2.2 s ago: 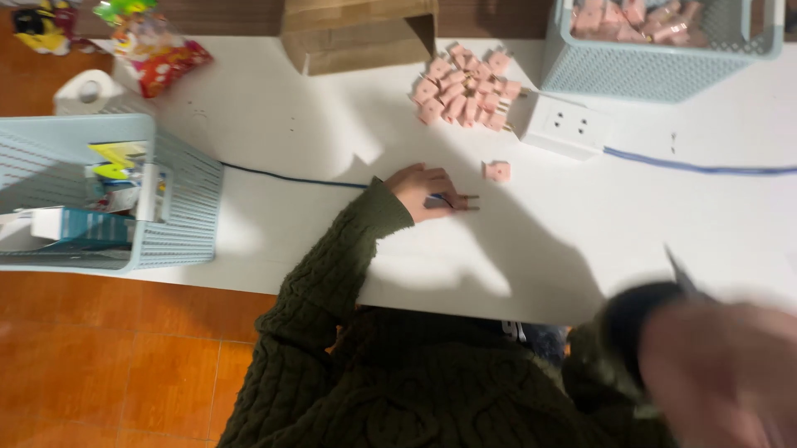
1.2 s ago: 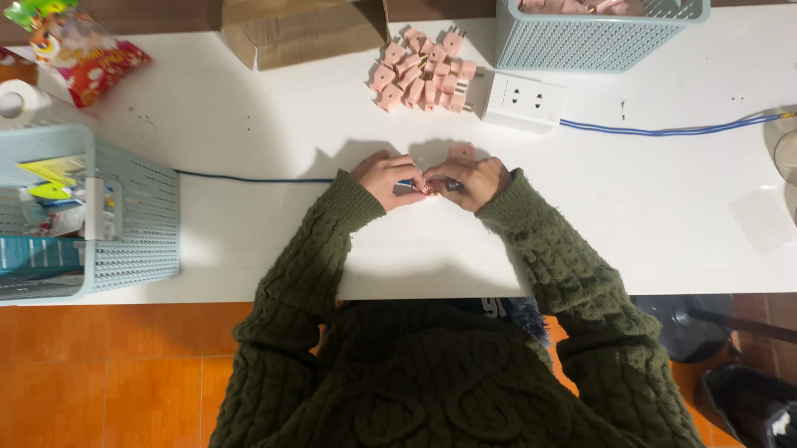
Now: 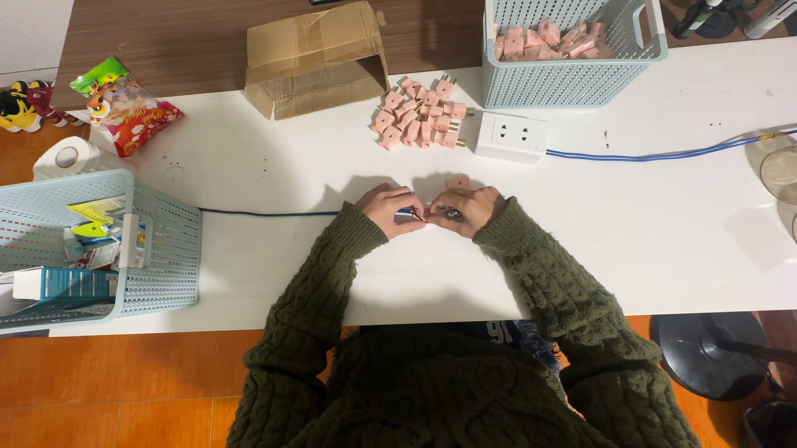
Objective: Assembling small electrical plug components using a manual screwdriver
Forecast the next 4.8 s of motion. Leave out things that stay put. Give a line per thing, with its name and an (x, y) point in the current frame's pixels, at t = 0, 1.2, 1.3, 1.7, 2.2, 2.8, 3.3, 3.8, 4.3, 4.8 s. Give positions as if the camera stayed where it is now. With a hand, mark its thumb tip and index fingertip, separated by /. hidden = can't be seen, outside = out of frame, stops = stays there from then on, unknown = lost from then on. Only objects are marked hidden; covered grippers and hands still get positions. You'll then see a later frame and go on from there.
left hand: (423, 226)/(418, 216) (421, 225)/(415, 212) (421, 225)/(415, 212) (422, 225)/(416, 212) (421, 225)/(416, 212) (421, 225)/(416, 212) (420, 225)/(415, 212) (421, 225)/(416, 213) (424, 227)/(419, 212) (417, 206)/(418, 201)

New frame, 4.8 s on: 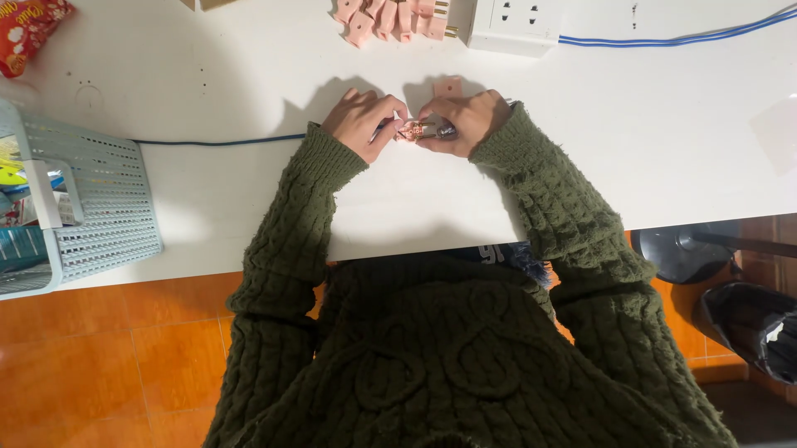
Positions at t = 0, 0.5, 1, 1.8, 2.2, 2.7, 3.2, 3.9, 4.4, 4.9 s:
clear-handled screwdriver: (445, 131) (445, 128) (456, 77) (447, 91) (444, 93) (444, 93) (438, 100) (424, 117) stops
left hand: (400, 124)/(400, 117) (362, 98)/(363, 88) (392, 126)/(389, 106) (426, 138)/(411, 127) (428, 138)/(408, 125) (427, 137)/(407, 124) (424, 141)/(406, 125) stops
right hand: (418, 141)/(423, 117) (416, 138)/(423, 106) (444, 85)/(443, 54) (443, 96)/(450, 47) (452, 99)/(447, 53) (453, 97)/(449, 50) (444, 103)/(437, 60) (418, 124)/(416, 96) (423, 121)/(415, 95) (421, 122)/(418, 101)

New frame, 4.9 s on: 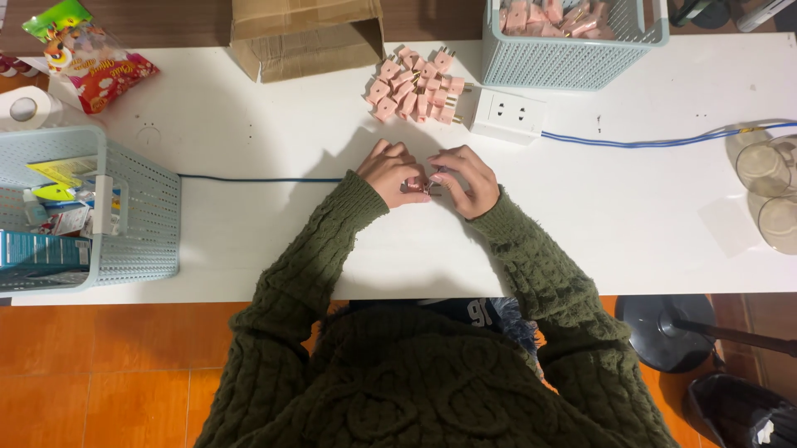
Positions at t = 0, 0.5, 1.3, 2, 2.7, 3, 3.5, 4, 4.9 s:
pink plug cover: hidden hidden hidden hidden hidden hidden (435, 159) (419, 179) (425, 177)
clear-handled screwdriver: (437, 173) (463, 164) (444, 177) (450, 169) (450, 175) (463, 159) (467, 165) (450, 180) (451, 177)
dark blue cable with stripped ends: (289, 179) (280, 176) (277, 168) (278, 164) stops
left hand: (430, 199)/(413, 184) (380, 187)/(371, 178) (407, 169)/(394, 179) (409, 163)/(398, 173) (406, 150)/(391, 166) (389, 144)/(383, 160) (405, 192)/(408, 166) (409, 195)/(406, 172) (418, 173)/(409, 169)
right hand: (432, 175)/(431, 158) (434, 158)/(441, 145) (417, 170)/(418, 167) (417, 162)/(421, 165) (421, 166)/(425, 164) (435, 159)/(443, 147) (434, 166)/(443, 152) (419, 186)/(426, 170) (421, 185)/(431, 166)

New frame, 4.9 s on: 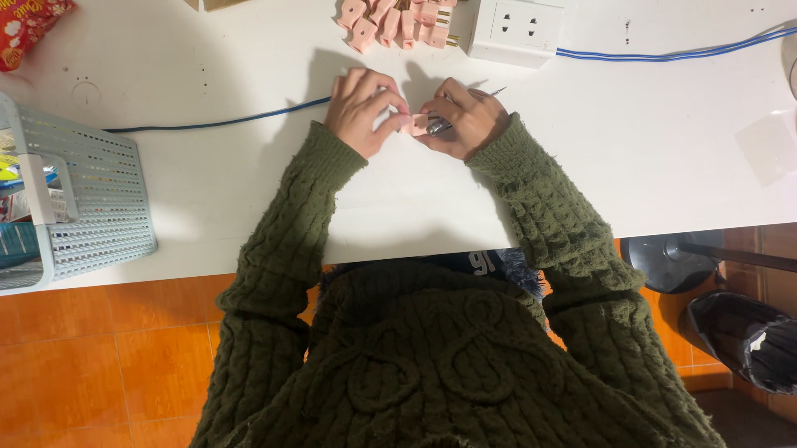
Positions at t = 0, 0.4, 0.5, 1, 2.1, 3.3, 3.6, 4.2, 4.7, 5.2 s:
pink plug body with brass pins: (417, 127) (412, 127) (411, 126) (412, 125) (409, 97) (394, 66) (407, 76) (410, 80) (356, 42) (369, 48)
pink plug cover: (417, 123) (414, 122) (413, 121) (414, 120) (409, 94) (394, 68) (407, 78) (411, 81) (358, 45) (369, 52)
clear-handled screwdriver: (448, 121) (445, 125) (444, 124) (446, 124) (445, 106) (444, 107) (444, 104) (457, 71) (486, 57) (440, 86)
left hand: (409, 118)/(398, 114) (414, 123)/(413, 106) (413, 121)/(411, 103) (414, 118)/(412, 103) (398, 91)/(400, 86) (399, 85)/(394, 66) (414, 100)/(407, 82) (404, 91)/(410, 81) (348, 55)/(356, 48) (357, 59)/(364, 53)
right hand: (413, 133)/(423, 109) (416, 140)/(419, 112) (414, 138)/(418, 111) (415, 136)/(418, 109) (409, 115)/(424, 66) (418, 91)/(412, 92) (419, 88)/(415, 87) (413, 83)/(441, 43) (468, 54)/(466, 49) (428, 88)/(430, 74)

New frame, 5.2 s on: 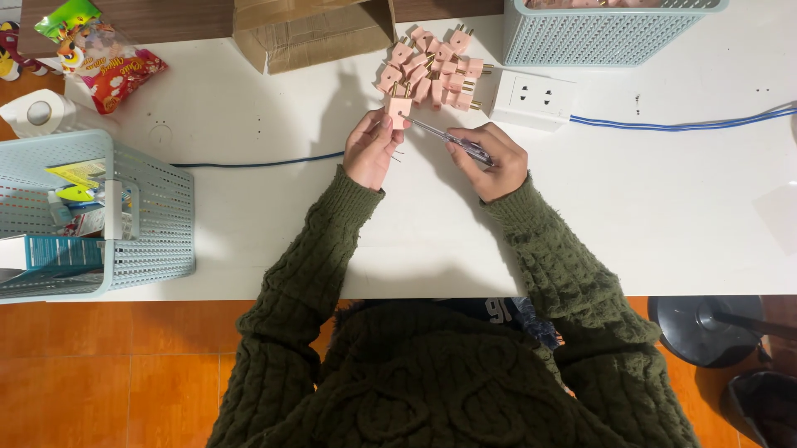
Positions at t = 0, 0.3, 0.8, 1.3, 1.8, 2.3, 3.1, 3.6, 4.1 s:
pink plug body with brass pins: (398, 109) (399, 111) (411, 121) (412, 122) (409, 124) (408, 121) (406, 119) (404, 121) (422, 138)
pink plug cover: (398, 112) (399, 113) (412, 123) (414, 123) (411, 126) (409, 123) (407, 120) (404, 123) (420, 138)
clear-handled screwdriver: (458, 143) (456, 141) (450, 137) (455, 135) (450, 136) (449, 136) (448, 135) (437, 141) (463, 142)
left hand: (388, 117)/(394, 113) (394, 125)/(394, 119) (417, 138)/(404, 127) (417, 139)/(405, 131) (414, 139)/(402, 131) (414, 139)/(402, 129) (411, 138)/(400, 128) (401, 131)/(396, 123) (421, 144)/(414, 125)
right hand: (448, 144)/(450, 132) (449, 142)/(450, 131) (447, 144)/(460, 134) (451, 139)/(464, 133) (448, 143)/(462, 133) (446, 144)/(460, 132) (442, 145)/(450, 126) (443, 147)/(442, 151) (442, 147)/(447, 112)

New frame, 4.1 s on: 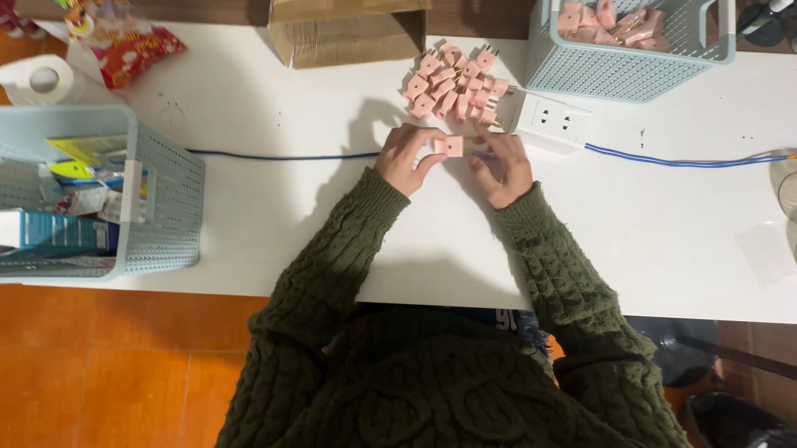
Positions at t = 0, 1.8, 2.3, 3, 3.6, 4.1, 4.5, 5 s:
dark blue cable with stripped ends: (305, 158) (305, 158) (289, 155) (297, 160) (306, 154) (306, 169) (313, 174) (314, 173)
right hand: (467, 158)/(475, 125) (426, 91)/(421, 82) (478, 153)/(470, 149) (429, 19)/outside (429, 39)/(444, 52) (454, 166)/(460, 150) (454, 166)/(459, 162) (457, 172)/(468, 152)

